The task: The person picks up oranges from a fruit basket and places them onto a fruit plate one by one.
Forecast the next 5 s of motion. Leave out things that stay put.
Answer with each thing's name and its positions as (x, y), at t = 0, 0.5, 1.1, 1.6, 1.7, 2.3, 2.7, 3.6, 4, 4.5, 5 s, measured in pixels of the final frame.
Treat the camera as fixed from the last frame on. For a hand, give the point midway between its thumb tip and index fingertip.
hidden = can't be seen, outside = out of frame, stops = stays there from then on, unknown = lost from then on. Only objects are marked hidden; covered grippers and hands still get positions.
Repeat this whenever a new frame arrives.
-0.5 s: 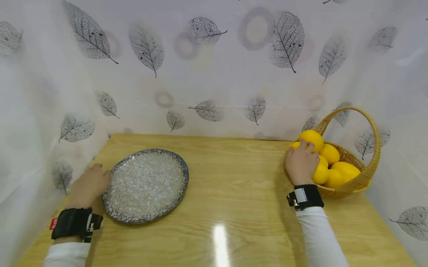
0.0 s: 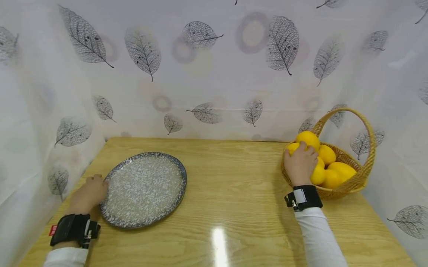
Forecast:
speckled gray plate: (144, 189) (146, 190) (168, 191) (194, 192) (199, 193) (226, 200) stops
orange: (294, 151) (293, 152) (293, 151) (294, 150) (294, 151) (292, 150) (291, 151) (228, 162) (214, 170) (211, 171) (210, 170)
right hand: (296, 147) (295, 146) (291, 145) (295, 146) (295, 147) (293, 146) (291, 146) (226, 162) (212, 171) (208, 171) (207, 170)

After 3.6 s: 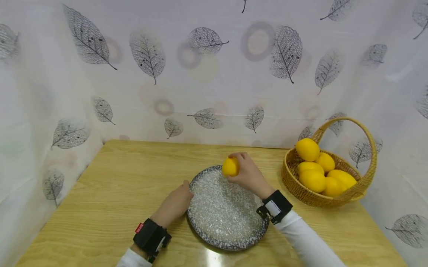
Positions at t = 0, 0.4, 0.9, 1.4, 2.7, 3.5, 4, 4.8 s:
orange: (231, 168) (217, 176) stops
right hand: (228, 168) (214, 176) (210, 176) (209, 176) (213, 171) (290, 138) (304, 144) (303, 146)

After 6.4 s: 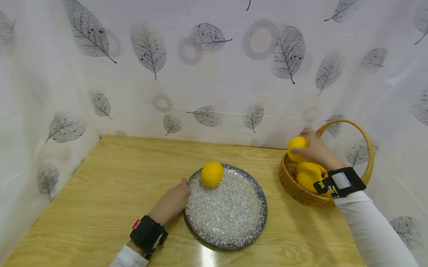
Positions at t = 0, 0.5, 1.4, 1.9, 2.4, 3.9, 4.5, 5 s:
orange: (298, 149) (289, 151) (255, 159) (241, 166) (236, 175) (231, 174) stops
right hand: (297, 141) (287, 144) (255, 152) (240, 160) (233, 169) (231, 168) (231, 167) (238, 163)

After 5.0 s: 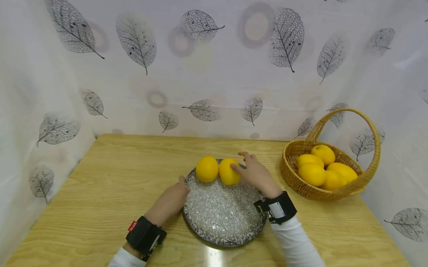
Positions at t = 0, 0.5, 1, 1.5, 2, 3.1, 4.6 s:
orange: (312, 174) (312, 174) hidden hidden hidden (304, 168) (297, 163)
right hand: (236, 159) (275, 152) (302, 157) (303, 163) (306, 165) (300, 161) (295, 153)

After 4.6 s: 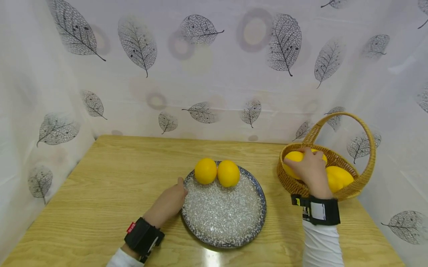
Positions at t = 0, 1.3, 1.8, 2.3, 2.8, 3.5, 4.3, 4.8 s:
orange: (294, 165) (267, 166) (252, 170) (249, 172) (249, 173) (248, 177) stops
right hand: (293, 155) (263, 158) (249, 162) (246, 164) (245, 165) stops

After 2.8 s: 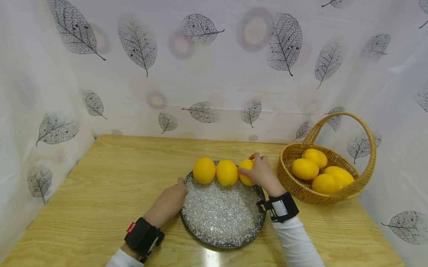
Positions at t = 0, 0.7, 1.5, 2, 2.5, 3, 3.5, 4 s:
right hand: (245, 165) (244, 165) (245, 167) (244, 167) (244, 166) (258, 154) (288, 153) (298, 164)

